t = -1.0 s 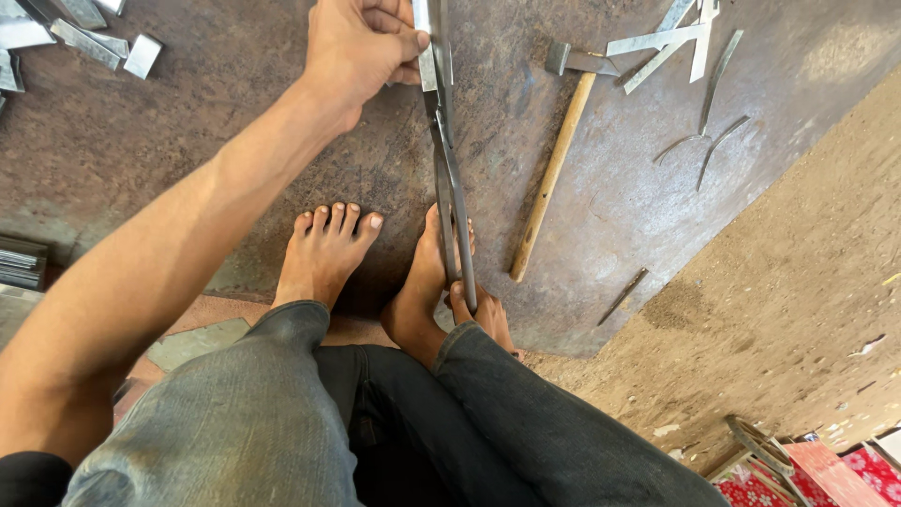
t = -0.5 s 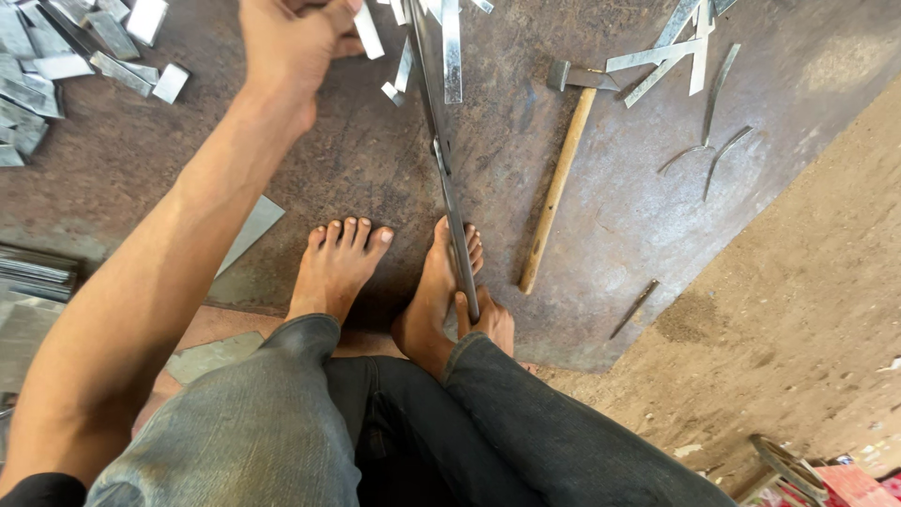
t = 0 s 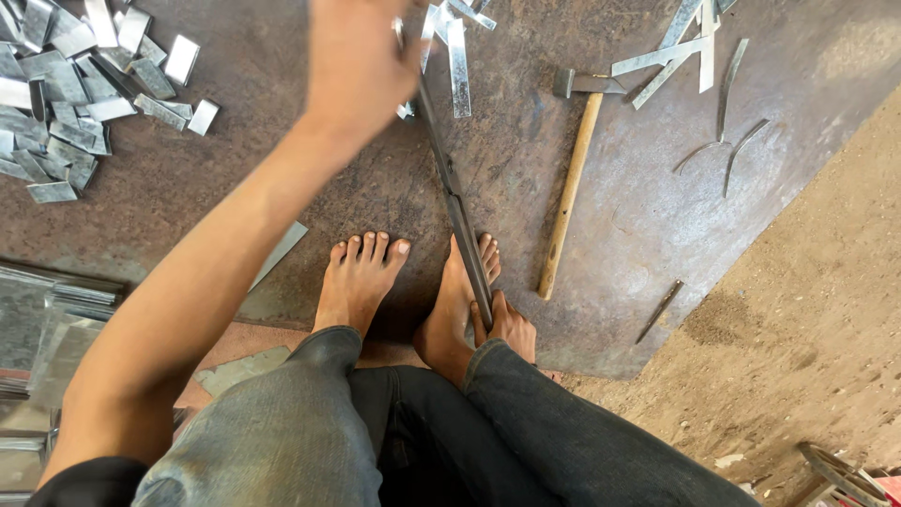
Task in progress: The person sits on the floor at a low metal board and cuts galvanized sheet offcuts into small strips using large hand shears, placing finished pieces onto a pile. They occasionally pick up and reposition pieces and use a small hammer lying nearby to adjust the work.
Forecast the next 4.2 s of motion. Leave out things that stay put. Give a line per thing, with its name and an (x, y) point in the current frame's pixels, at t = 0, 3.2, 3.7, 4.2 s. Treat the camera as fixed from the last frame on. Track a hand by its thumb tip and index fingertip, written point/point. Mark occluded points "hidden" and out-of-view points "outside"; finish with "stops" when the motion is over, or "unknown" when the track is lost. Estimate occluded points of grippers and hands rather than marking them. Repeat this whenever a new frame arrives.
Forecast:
right hand: (474, 304)/(491, 311) (485, 303)/(487, 326) (487, 308)/(481, 313) (483, 303)/(486, 329)

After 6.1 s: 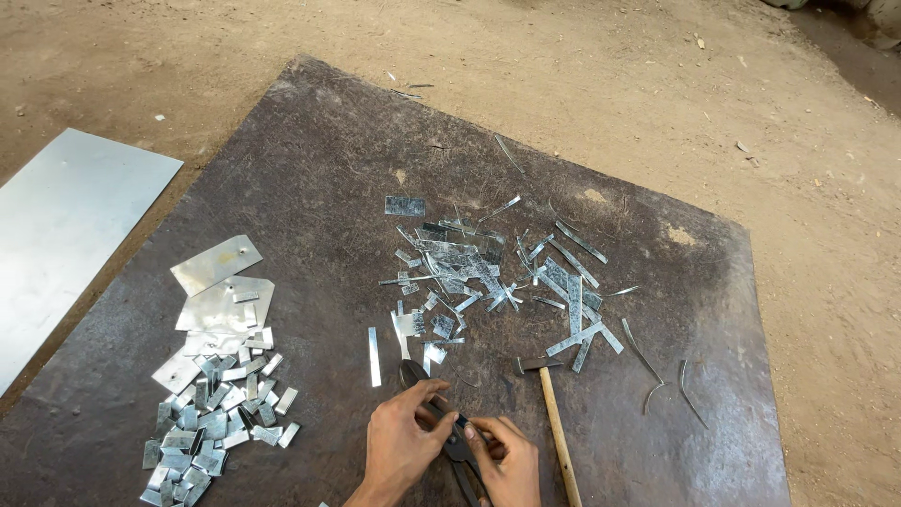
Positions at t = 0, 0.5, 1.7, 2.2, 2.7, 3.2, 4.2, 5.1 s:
large black hand shears: (452, 441) (452, 441) (452, 441) (452, 441) (452, 441) (452, 441) (452, 441) (423, 430)
short galvanized metal strip: (455, 417) (458, 417) (443, 418) (447, 431) (447, 432) (447, 430) (448, 425) (350, 328)
left hand: (453, 420)/(445, 383) (450, 419)/(445, 407) (434, 418)/(421, 408) (438, 414)/(434, 390) (436, 410)/(435, 386) (443, 420)/(449, 392) (445, 409)/(444, 426) (340, 336)/(343, 331)
right hand: (469, 431)/(469, 425) (476, 427)/(474, 422) (457, 430)/(460, 425) (456, 438)/(456, 425) (453, 435)/(453, 418) (460, 438)/(455, 413) (453, 433)/(447, 429) outside/(471, 500)

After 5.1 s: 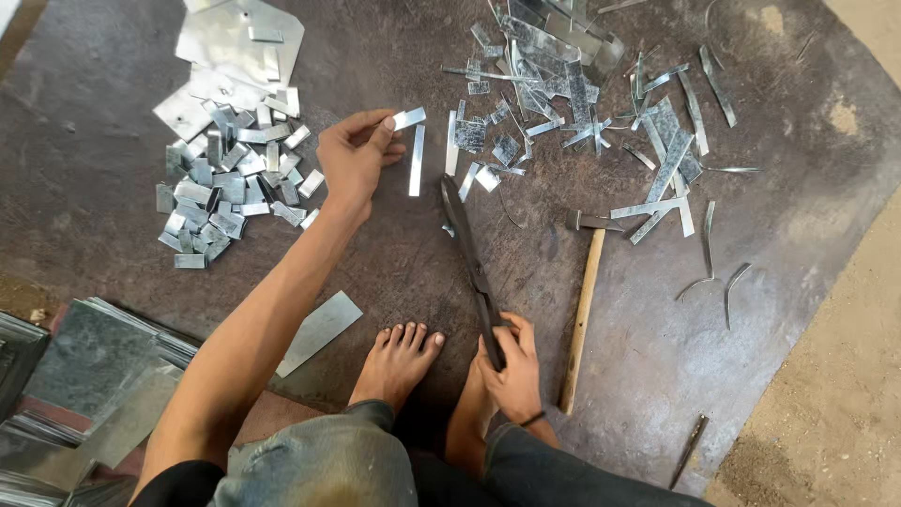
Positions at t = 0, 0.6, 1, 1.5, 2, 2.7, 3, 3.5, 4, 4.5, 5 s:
large black hand shears: (477, 272) (469, 236) (469, 244) (469, 242) (478, 232) (485, 240) stops
short galvanized metal strip: (408, 118) (450, 173) (450, 173) (358, 182) stops
narrow galvanized metal strip: (417, 161) (417, 161) (417, 161) (417, 161) (425, 170) (477, 251) (481, 250) (487, 244) (485, 243) (477, 202) (487, 211)
left hand: (390, 124)/(394, 118) (436, 180)/(438, 176) (435, 180)/(437, 177) (377, 174)/(367, 147) (425, 192)/(430, 138) (477, 259)/(475, 249) (484, 249)/(475, 247) (480, 245)/(474, 235) (478, 236)/(460, 233) (466, 199)/(457, 197) (455, 204)/(465, 198)
right hand: (482, 352)/(491, 329) (491, 333)/(493, 319) (475, 306)/(481, 319) (476, 304)/(479, 319) (498, 283)/(509, 306) (499, 273)/(504, 262) (490, 273)/(490, 269) (500, 268)/(502, 264) (499, 265)/(501, 255) (503, 224)/(507, 211) (499, 227)/(496, 214)

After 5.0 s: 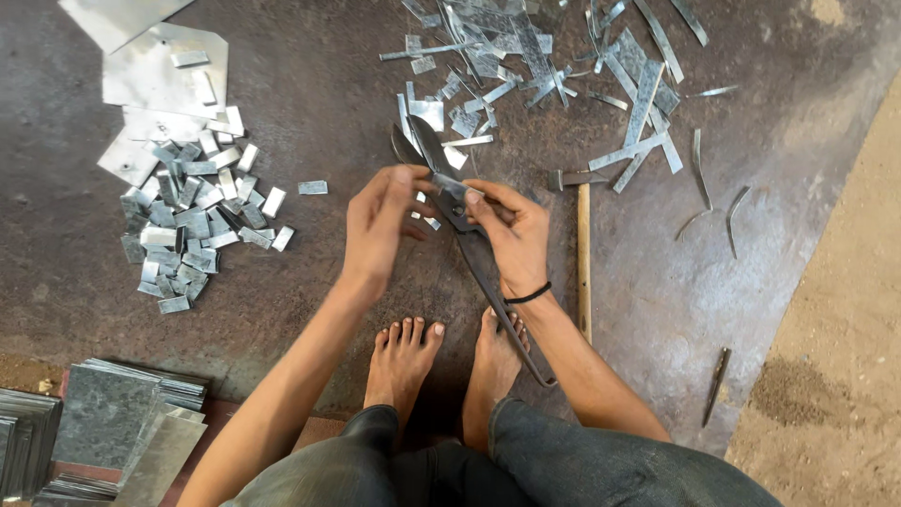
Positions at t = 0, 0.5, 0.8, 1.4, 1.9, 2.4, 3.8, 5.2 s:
large black hand shears: (458, 214) (458, 214) (460, 213) (448, 212) (449, 209) (449, 217) (409, 237) (372, 274)
narrow galvanized metal strip: (453, 186) (441, 217) (379, 166) (379, 146) (408, 161) (406, 164) hidden hidden
left hand: (417, 186)/(427, 177) (436, 211)/(438, 214) (361, 163)/(366, 165) (371, 149)/(371, 146) (408, 163)/(408, 157) (407, 164)/(408, 161) (412, 198)/(402, 176) (489, 120)/(490, 89)
right hand: (469, 200)/(465, 186) (460, 228)/(457, 212) (491, 307)/(527, 268) (505, 343)/(495, 314) (501, 335)/(502, 322) (472, 300)/(485, 293) (453, 322)/(470, 291) (447, 334)/(460, 300)

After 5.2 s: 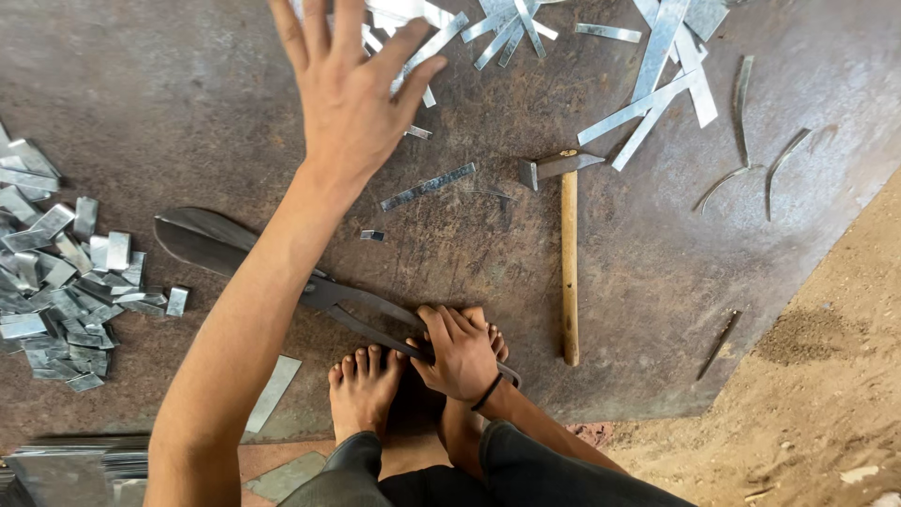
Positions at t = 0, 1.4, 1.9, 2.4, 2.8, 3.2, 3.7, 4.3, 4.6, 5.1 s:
large black hand shears: (313, 290) (316, 276) (346, 242) (351, 243) (356, 231) (361, 229) (357, 228) (355, 223) (311, 266) (311, 266)
wide galvanized metal strip: hidden hidden (207, 136) (252, 162) (260, 165) (269, 168) (275, 172) (190, 181) (328, 263) (353, 290)
left hand: (423, 76)/(419, 23) outside/(214, 2) (200, 135)/(191, 119) (234, 155)/(232, 152) (237, 156)/(237, 157) (240, 154)/(239, 161) (271, 167)/(259, 174) (210, 185)/(195, 178) (317, 282)/(301, 254) (324, 279)/(316, 284)
right hand: (411, 348)/(422, 310) (409, 348)/(425, 306) (424, 345)/(415, 304) (422, 349)/(415, 301) (420, 340)/(421, 309) (421, 325)/(432, 312) (417, 324)/(425, 311) (407, 323)/(430, 294) (388, 292)/(396, 262) (382, 322)/(390, 307)

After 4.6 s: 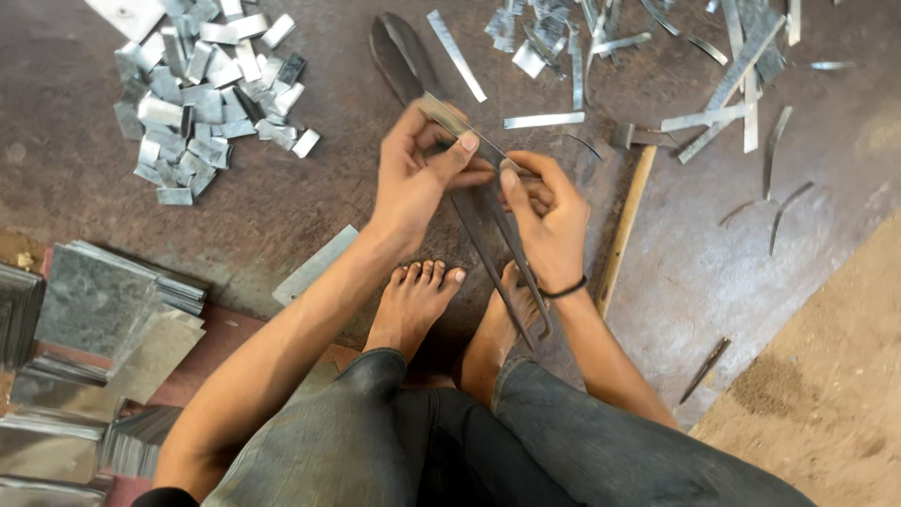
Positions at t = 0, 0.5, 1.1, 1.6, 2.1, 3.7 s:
large black hand shears: (443, 141) (443, 141) (443, 141) (443, 141) (472, 148) (430, 155)
wide galvanized metal strip: (472, 135) (482, 166) (485, 187) (400, 78) (405, 35) hidden
left hand: (469, 140)/(460, 116) (460, 150)/(452, 153) (470, 165)/(479, 185) (374, 73)/(368, 57) (380, 24)/(373, 29) unknown
right hand: (506, 180)/(514, 162) (499, 199)/(504, 193) (504, 196)/(498, 195) (467, 243)/(493, 203) (512, 284)/(500, 250) (463, 273)/(491, 244)

